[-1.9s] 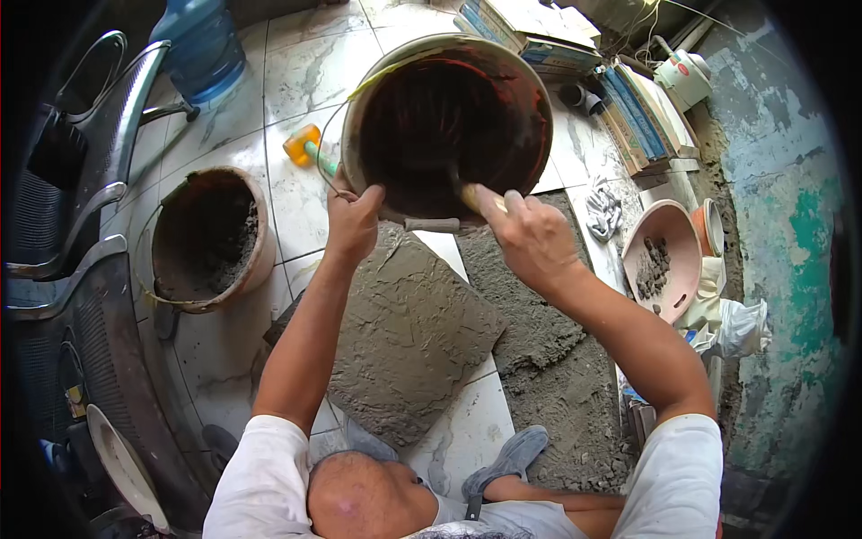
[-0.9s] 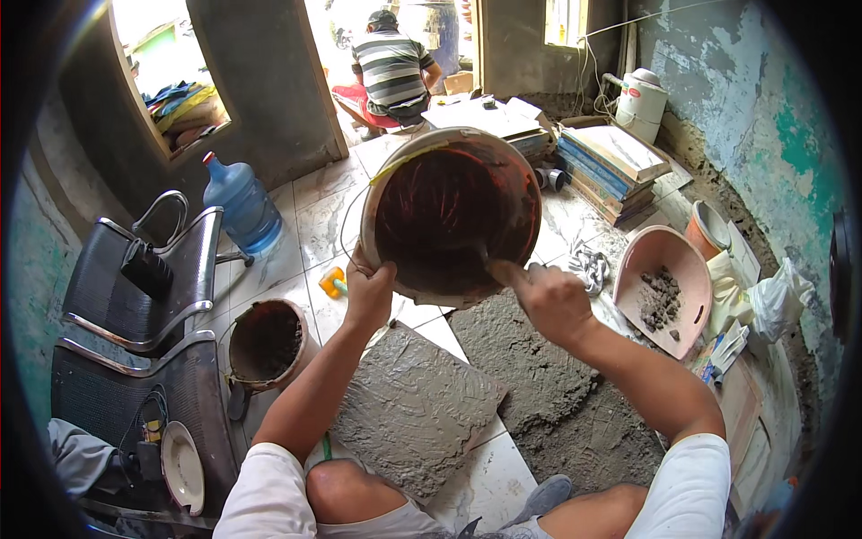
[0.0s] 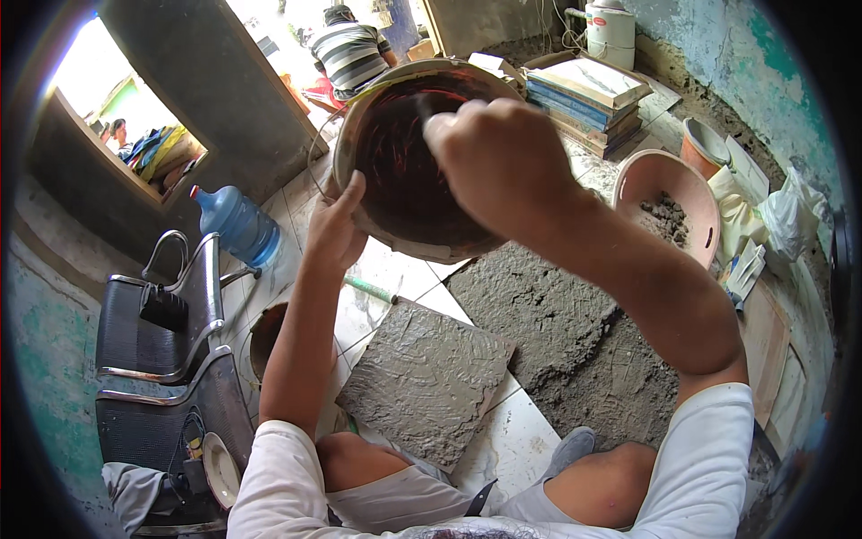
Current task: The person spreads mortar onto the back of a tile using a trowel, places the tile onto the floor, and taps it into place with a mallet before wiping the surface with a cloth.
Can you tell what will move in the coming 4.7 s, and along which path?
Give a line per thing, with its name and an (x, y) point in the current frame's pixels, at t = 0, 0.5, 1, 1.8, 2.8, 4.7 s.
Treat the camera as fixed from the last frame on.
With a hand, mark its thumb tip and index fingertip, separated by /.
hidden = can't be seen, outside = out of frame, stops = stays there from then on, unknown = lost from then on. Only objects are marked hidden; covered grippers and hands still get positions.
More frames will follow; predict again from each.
mortar bucket with orange-streaked interior: (411, 168) (409, 160) (402, 182) (400, 144) (406, 153) (412, 275)
wooden-handled trowel: (426, 110) (392, 131) (388, 240) (408, 149) (468, 206) (458, 320)
left hand: (363, 177)/(361, 150) (340, 179)/(339, 155) (334, 204)/(331, 171) (315, 201)/(304, 151) (326, 204)/(314, 159) (347, 315)/(346, 285)
right hand: (457, 150)/(464, 154) (470, 156)/(470, 151) (494, 258)/(474, 244) (505, 201)/(475, 174) (541, 247)/(512, 219) (492, 346)/(477, 325)

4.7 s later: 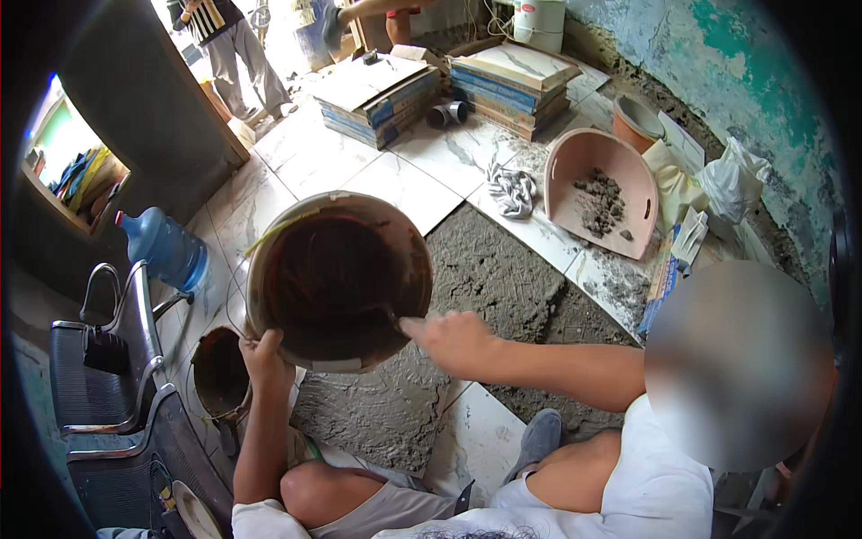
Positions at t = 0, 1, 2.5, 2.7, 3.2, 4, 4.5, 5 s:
mortar bucket with orange-streaked interior: (339, 280) (272, 381) (261, 316) (259, 314) (222, 302) (318, 304) (325, 300) (333, 302)
wooden-handled trowel: (393, 321) (331, 402) (353, 334) (349, 326) (316, 262) (359, 326) (474, 385) (480, 403)
left hand: (279, 331)/(274, 299) (284, 411)/(282, 383) (265, 357)/(251, 328) (266, 355)/(253, 329) (244, 362)/(220, 315) (288, 315)/(279, 291) (289, 274)/(281, 277) (289, 271)/(281, 271)
right hand: (432, 342)/(413, 323) (237, 332)/(254, 307) (380, 348)/(395, 321) (382, 344)/(378, 314) (342, 270)/(346, 251) (394, 326)/(385, 330) (500, 418)/(504, 395) (508, 434)/(499, 408)

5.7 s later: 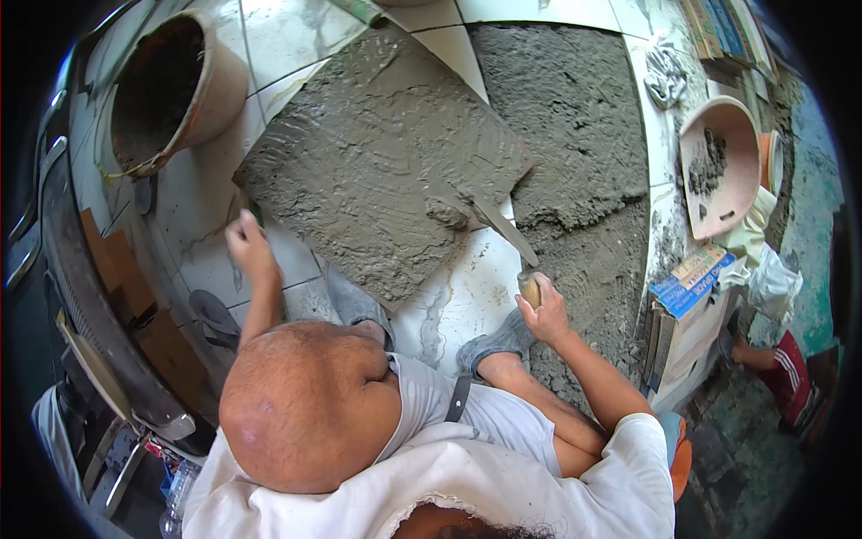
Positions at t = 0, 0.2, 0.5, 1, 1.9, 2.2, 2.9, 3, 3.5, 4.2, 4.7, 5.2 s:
wooden-handled trowel: (523, 256) (522, 247) (521, 235) (522, 239) (514, 232) (507, 222) (593, 301) (599, 258) (572, 205) (660, 192) (624, 128) (547, 269)
white marble-pattern tile with mortared back: (384, 164) (384, 164) (377, 164) (380, 162) (400, 171) (408, 174) (410, 174) (408, 176) (403, 171) (403, 171) (404, 165) (398, 170)
left hand: (247, 210)/(252, 214) (291, 246)/(308, 245) (295, 237)/(304, 245) (302, 244)/(326, 229) unknown
right hand: (519, 300)/(533, 273) (517, 292)/(532, 264) (516, 284)/(531, 259) (512, 285)/(529, 261) (505, 272)/(526, 251) (506, 255)/(528, 234) (601, 349)/(607, 322) (607, 338)/(618, 303) (601, 254)/(623, 264) (679, 210)/(677, 222) (654, 148)/(672, 170) (567, 278)/(572, 303)

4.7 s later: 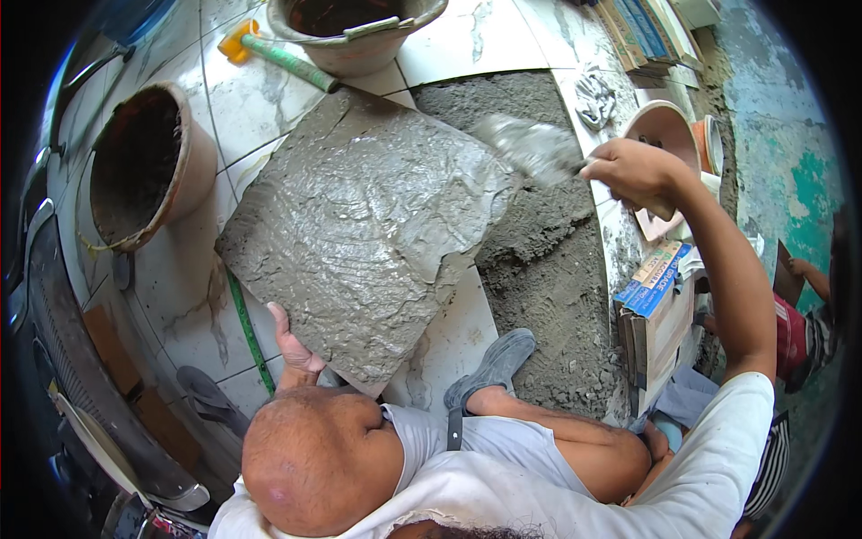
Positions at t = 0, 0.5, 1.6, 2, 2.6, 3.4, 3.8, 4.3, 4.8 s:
wooden-handled trowel: (559, 159) (501, 301) (491, 390) (503, 365) (538, 390) (382, 2) (376, 26) outside outside
white marble-pattern tile with mortared back: (368, 229) (363, 234) (357, 248) (356, 243) (355, 247) (347, 233) (349, 234) (349, 236) (330, 243)
left hand: (269, 301)/(312, 275) (278, 303)/(326, 279) (283, 301)/(336, 277) (286, 302)/(339, 277) (284, 304)/(342, 280) (295, 305)/(347, 282) (307, 307)/(345, 288) (295, 317)/(326, 297) (270, 316)/(297, 292)
right hand: (586, 171)/(605, 187) (527, 302)/(537, 324) (539, 415)/(551, 401) (524, 395)/(518, 364) (566, 390)/(559, 372) (404, 17)/(412, 11) (384, 47)/(389, 15) (443, 132)/(466, 117) (411, 214)/(430, 180)

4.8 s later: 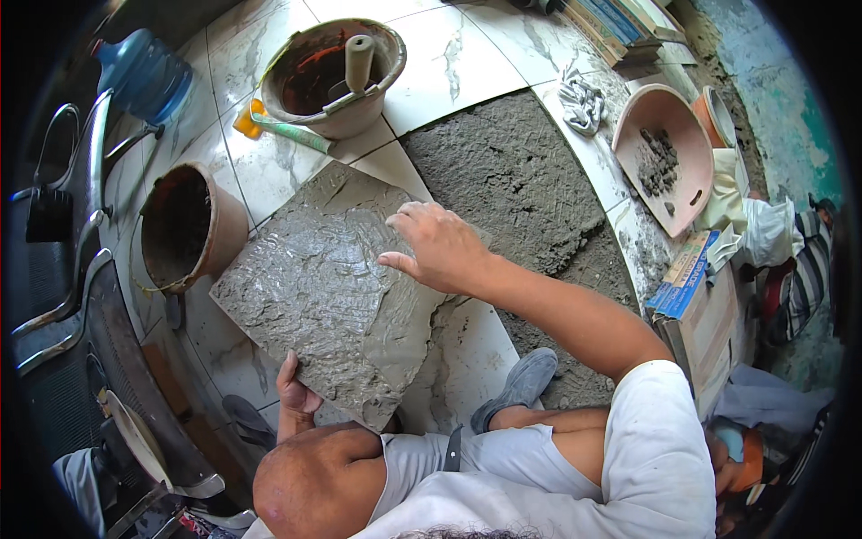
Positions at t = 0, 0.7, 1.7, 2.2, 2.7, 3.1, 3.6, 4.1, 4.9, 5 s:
white marble-pattern tile with mortared back: (337, 290) (336, 288) (348, 227) (359, 205) (342, 183) (314, 190) (263, 197) (498, 233) (529, 221) (520, 209)
left hand: (289, 353)/(313, 332) (293, 343)/(320, 339) (373, 169)/(398, 229) (329, 197)/(335, 208) (363, 208)/(371, 211) (334, 178)/(349, 180) (370, 209)/(388, 203) (377, 228)/(391, 221) (424, 213)/(417, 216) (415, 202)/(405, 206)
right hand: (384, 260)/(399, 228) (336, 412)/(352, 372) (445, 268)/(474, 261) (465, 273)/(487, 264) (417, 240)/(453, 244) (377, 258)/(410, 261) (357, 260)/(402, 247) (701, 286)/(746, 297) (608, 214)/(609, 231) (596, 203)/(599, 214)

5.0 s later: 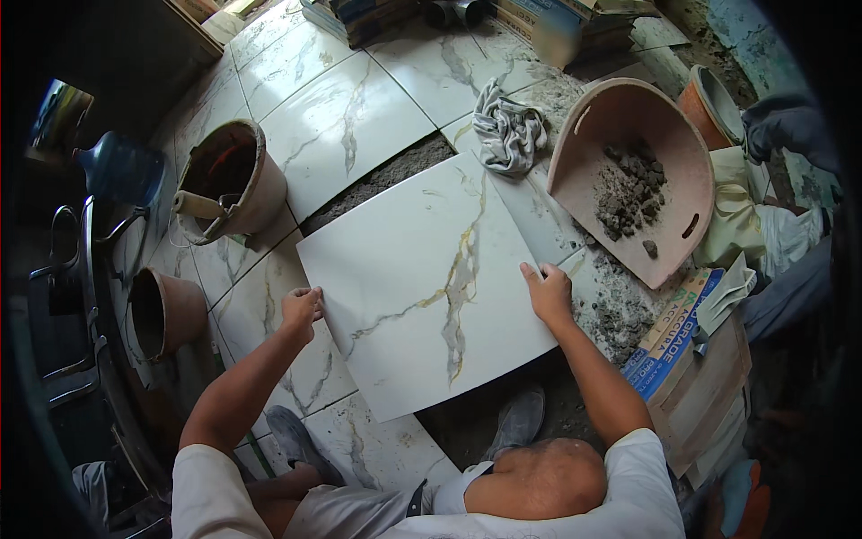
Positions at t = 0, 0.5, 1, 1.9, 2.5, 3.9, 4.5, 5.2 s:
white marble-pattern tile with mortared back: (424, 286) (416, 258) (411, 254) (414, 255) (413, 255) (423, 251) (424, 242) (414, 236)
left hand: (319, 288)/(315, 290) (317, 269)/(313, 277) (316, 266)/(313, 271) (322, 273)/(317, 271) (323, 271)/(319, 272) (392, 213)/(362, 180) (388, 209)/(355, 180) unknown
right hand: (524, 265)/(539, 274) (497, 232)/(512, 226) (494, 228)/(508, 220) (501, 231)/(511, 216) (500, 232)/(511, 214) (490, 303)/(503, 275) (482, 268)/(495, 254) (428, 247)/(443, 199)

